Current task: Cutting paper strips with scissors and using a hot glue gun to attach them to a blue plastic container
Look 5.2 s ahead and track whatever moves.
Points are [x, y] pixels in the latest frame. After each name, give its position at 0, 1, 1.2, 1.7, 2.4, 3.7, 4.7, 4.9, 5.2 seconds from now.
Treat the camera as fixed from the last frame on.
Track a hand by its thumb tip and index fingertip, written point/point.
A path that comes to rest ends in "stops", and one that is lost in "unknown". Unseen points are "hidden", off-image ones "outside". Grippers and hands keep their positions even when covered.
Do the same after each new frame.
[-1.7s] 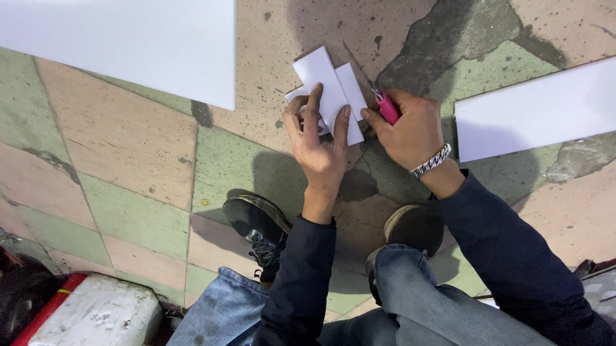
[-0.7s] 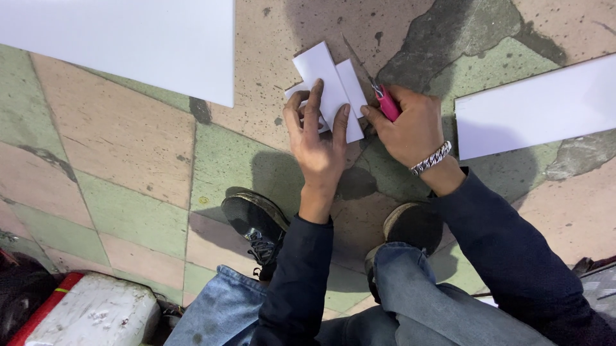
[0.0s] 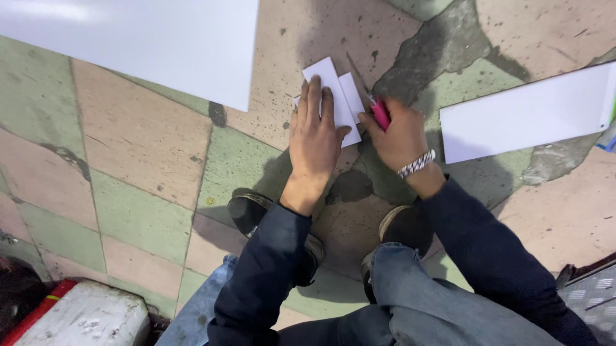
pink utility knife: [373, 103] [357, 122] [359, 126] [371, 157] [356, 116] [412, 182] [373, 139] stops
white rectangular strip: [333, 100] [330, 99] [332, 99] [333, 99] [331, 100] [334, 90] [440, 78] stops
small white square piece: [349, 97] [350, 96] [351, 98] [351, 99] [350, 96] [353, 102] [348, 128] stops
left hand: [347, 132]/[327, 89] [346, 128]/[335, 87] [348, 130]/[335, 86] [347, 129]/[334, 85] [343, 125]/[334, 85] [352, 113]/[320, 77] [350, 129]/[340, 121] stops
right hand: [361, 118]/[379, 111] [351, 128]/[365, 129] [354, 134]/[366, 135] [368, 164]/[379, 167] [353, 124]/[365, 125] [402, 185]/[407, 184] [366, 143]/[377, 141] stops

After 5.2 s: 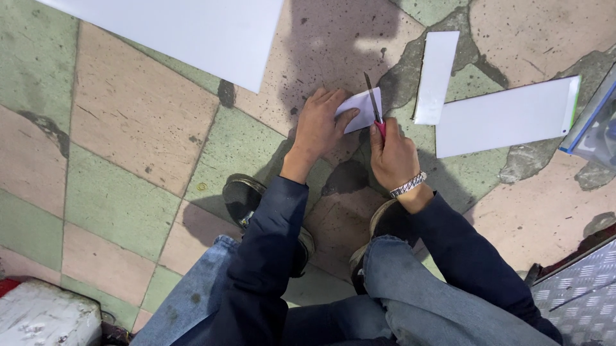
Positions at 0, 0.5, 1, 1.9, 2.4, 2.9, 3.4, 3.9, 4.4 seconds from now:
pink utility knife: [379, 123] [377, 123] [379, 138] [552, 118] [514, 55] [541, 62] stops
small white square piece: [356, 111] [355, 110] [345, 96] [465, 102] outside outside outside outside outside
left hand: [357, 111]/[350, 101] [357, 111]/[350, 101] [345, 80]/[343, 74] [507, 69]/[501, 29] outside outside outside outside outside
right hand: [372, 127]/[380, 131] [369, 127]/[379, 131] [373, 142]/[385, 149] [496, 120]/[500, 76] [499, 72]/[520, 49] outside outside outside outside

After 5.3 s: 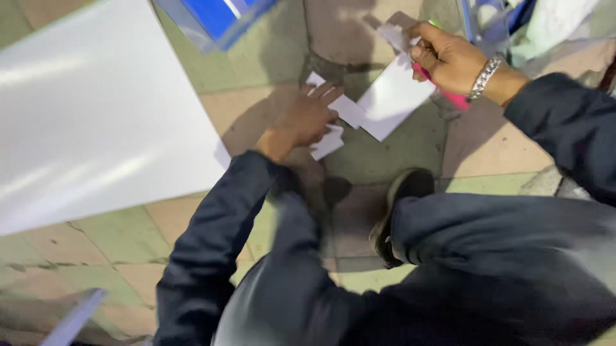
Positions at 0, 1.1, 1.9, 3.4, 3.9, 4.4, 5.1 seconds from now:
pink utility knife: [426, 73] [462, 67] [485, 114] [417, 124] stops
white rectangular strip: [337, 101] [259, 123] stops
small white square piece: [325, 140] [380, 178] [345, 175] [369, 123] [366, 120] stops
long white board with green edge: [399, 91] [398, 89] [404, 116] [395, 111] [390, 104] [391, 100] [392, 99]
left hand: [323, 128]/[331, 119] [369, 168]/[367, 155] [339, 171]/[339, 164] [358, 131]/[341, 117] [352, 124]/[338, 112] stops
right hand: [415, 52]/[407, 41] [421, 82]/[465, 50] [453, 114]/[470, 112] [387, 119]/[392, 111] stops

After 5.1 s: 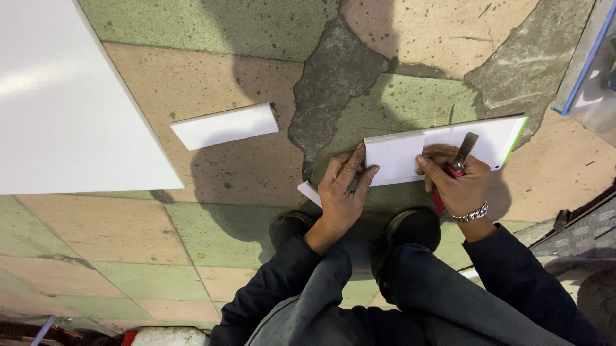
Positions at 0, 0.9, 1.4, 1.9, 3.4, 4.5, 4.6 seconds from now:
pink utility knife: [452, 174] [452, 173] [452, 174] [451, 174] [432, 184] [418, 172] [417, 173]
long white board with green edge: [443, 150] [442, 149] [442, 149] [443, 149] [457, 164] stops
left hand: [375, 165]/[362, 144] [374, 164]/[362, 143] [374, 164]/[362, 143] [374, 163]/[361, 144] [401, 197]/[418, 176] [400, 191]/[419, 173] [399, 190]/[420, 174]
right hand: [419, 157]/[425, 151] [419, 159]/[424, 153] [418, 159]/[425, 153] [420, 157]/[425, 152] [429, 196]/[432, 177] [412, 185]/[418, 182] [412, 184]/[417, 181]

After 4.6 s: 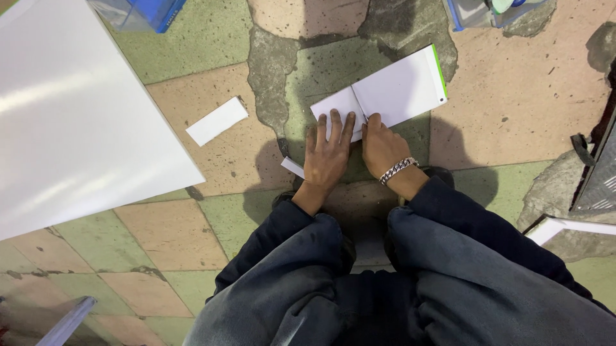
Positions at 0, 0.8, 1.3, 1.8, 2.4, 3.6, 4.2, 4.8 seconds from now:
pink utility knife: [367, 121] [376, 145] [387, 147] [365, 117] [368, 130] [388, 175] [407, 137] [405, 137]
small white square piece: [336, 112] [338, 115] [337, 116] [332, 114] [331, 115] [332, 129] [317, 133] [304, 143]
long white board with green edge: [382, 96] [383, 96] [382, 98] [381, 97] [380, 96] [381, 105] [380, 106] [370, 103]
left hand: [349, 135]/[351, 110] [351, 136]/[350, 112] [351, 136]/[350, 113] [346, 134]/[350, 111] [352, 135]/[350, 112] [357, 140]/[350, 115] [344, 127]/[336, 88] [316, 133]/[298, 105]
right hand: [364, 130]/[373, 130] [377, 161]/[383, 152] [385, 157]/[392, 158] [364, 126]/[372, 122] [366, 142]/[376, 134] [385, 186]/[397, 171] [379, 133]/[398, 137] [379, 134]/[394, 138]

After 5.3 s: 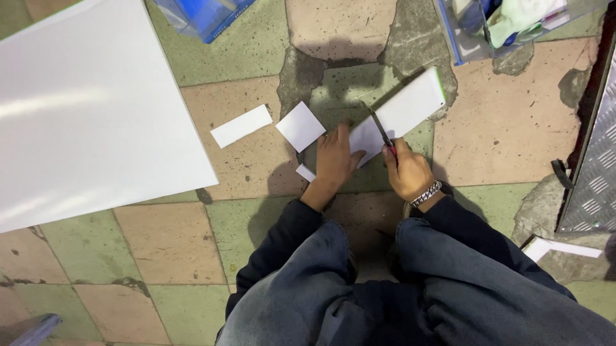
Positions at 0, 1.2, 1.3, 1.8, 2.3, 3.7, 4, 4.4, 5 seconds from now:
pink utility knife: [389, 144] [387, 140] [391, 142] [406, 127] [399, 140] [424, 135] [423, 135] [421, 135] [416, 132]
small white square piece: [300, 126] [300, 126] [300, 126] [296, 124] [351, 131] [375, 144] [374, 146] [372, 145] [369, 139]
long white board with green edge: [395, 116] [393, 95] [403, 69] [381, 33] stops
white rectangular card: hidden hidden [344, 125] [369, 126] [381, 136] [385, 137] [384, 138] [382, 138] [378, 136]
left hand: [367, 152]/[346, 121] [349, 131]/[348, 127] [343, 129]/[342, 124] [347, 131]/[326, 116] [366, 151]/[323, 118] [344, 150]/[342, 138] [342, 150]/[341, 139] [341, 149]/[340, 139] [339, 144]/[338, 133]
right hand: [385, 147]/[392, 153] [386, 150]/[395, 148] [392, 156]/[400, 139] [388, 128]/[400, 135] [377, 143]/[386, 139] [402, 146]/[410, 145] [401, 147]/[409, 145] [401, 146]/[408, 146] [398, 138]/[403, 140]

